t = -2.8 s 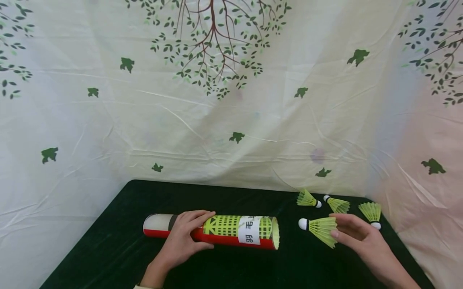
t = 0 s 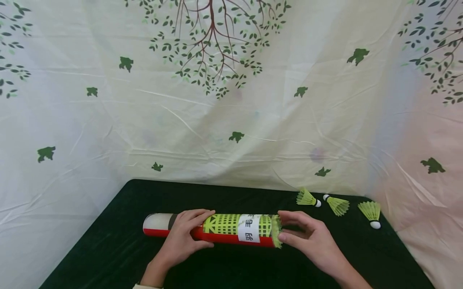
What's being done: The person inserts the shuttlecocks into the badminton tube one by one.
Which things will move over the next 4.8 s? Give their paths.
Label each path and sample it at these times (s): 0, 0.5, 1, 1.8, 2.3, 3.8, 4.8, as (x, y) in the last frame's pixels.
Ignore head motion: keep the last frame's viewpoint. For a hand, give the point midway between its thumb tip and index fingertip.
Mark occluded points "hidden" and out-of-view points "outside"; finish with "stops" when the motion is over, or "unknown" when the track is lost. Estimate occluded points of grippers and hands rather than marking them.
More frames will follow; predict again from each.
right hand: (280, 222) (276, 222) (277, 225) (274, 221) (286, 218) (300, 195) (313, 194)

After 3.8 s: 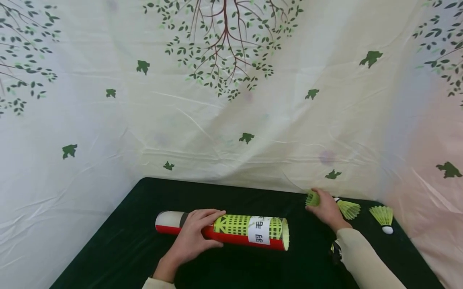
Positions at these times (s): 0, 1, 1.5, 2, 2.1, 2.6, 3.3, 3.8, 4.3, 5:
yellow shuttlecock: (313, 199) (325, 202) (317, 209) (309, 219) (309, 220) (298, 224) (292, 228) (291, 228) (288, 228) (286, 226)
right hand: (310, 198) (323, 196) (318, 200) (316, 212) (315, 213) (304, 218) (298, 222) (295, 223) (290, 223) (286, 223)

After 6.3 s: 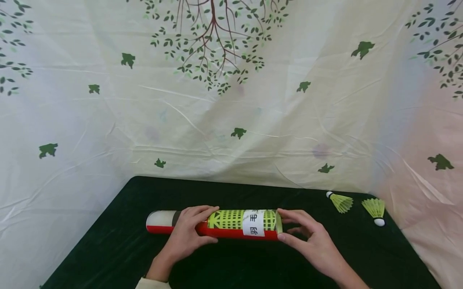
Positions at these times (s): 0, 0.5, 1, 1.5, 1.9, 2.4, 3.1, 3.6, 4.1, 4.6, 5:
yellow shuttlecock: (340, 201) (340, 201) (340, 201) (340, 201) (340, 200) (340, 201) (341, 204) (336, 206) (322, 215) (306, 230) (303, 228)
right hand: (279, 221) (299, 212) (332, 203) (347, 198) (347, 197) (348, 199) (350, 202) (344, 203) (332, 211) (319, 223) (319, 222)

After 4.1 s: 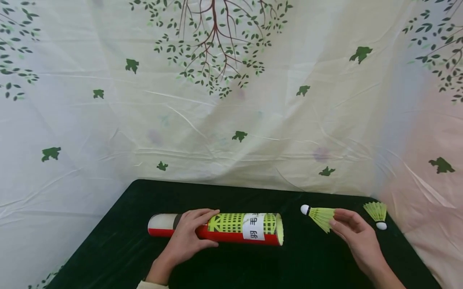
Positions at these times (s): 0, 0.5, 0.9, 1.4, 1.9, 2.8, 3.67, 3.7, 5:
yellow shuttlecock: (320, 216) (302, 231) (302, 228) (287, 230) (281, 228) (279, 229) (277, 227) (278, 227) hidden
right hand: (333, 213) (319, 226) (318, 224) (300, 225) (289, 222) (284, 224) (279, 224) (279, 224) (326, 210)

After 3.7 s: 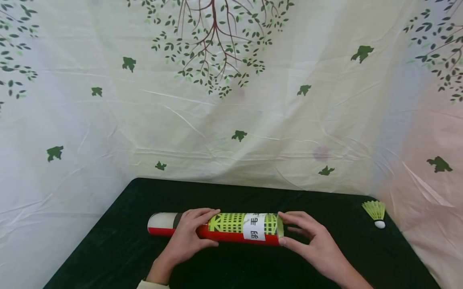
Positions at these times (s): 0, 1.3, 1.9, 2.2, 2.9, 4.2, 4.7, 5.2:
yellow shuttlecock: (375, 213) (375, 213) (377, 210) (376, 211) (376, 210) (369, 203) (347, 209) (321, 216)
right hand: (280, 225) (326, 210) (371, 202) (378, 207) (381, 209) (371, 197) (349, 203) (331, 208)

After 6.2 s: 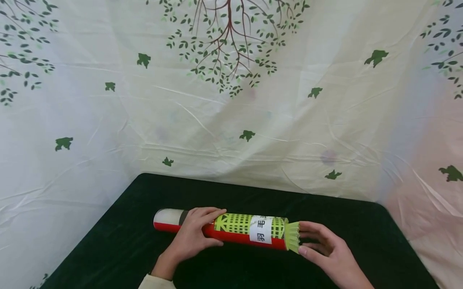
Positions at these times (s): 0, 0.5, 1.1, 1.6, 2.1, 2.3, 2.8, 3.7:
right hand: (299, 230) (299, 228) (299, 227) (291, 228) (290, 228) (290, 228) (289, 227) (301, 227)

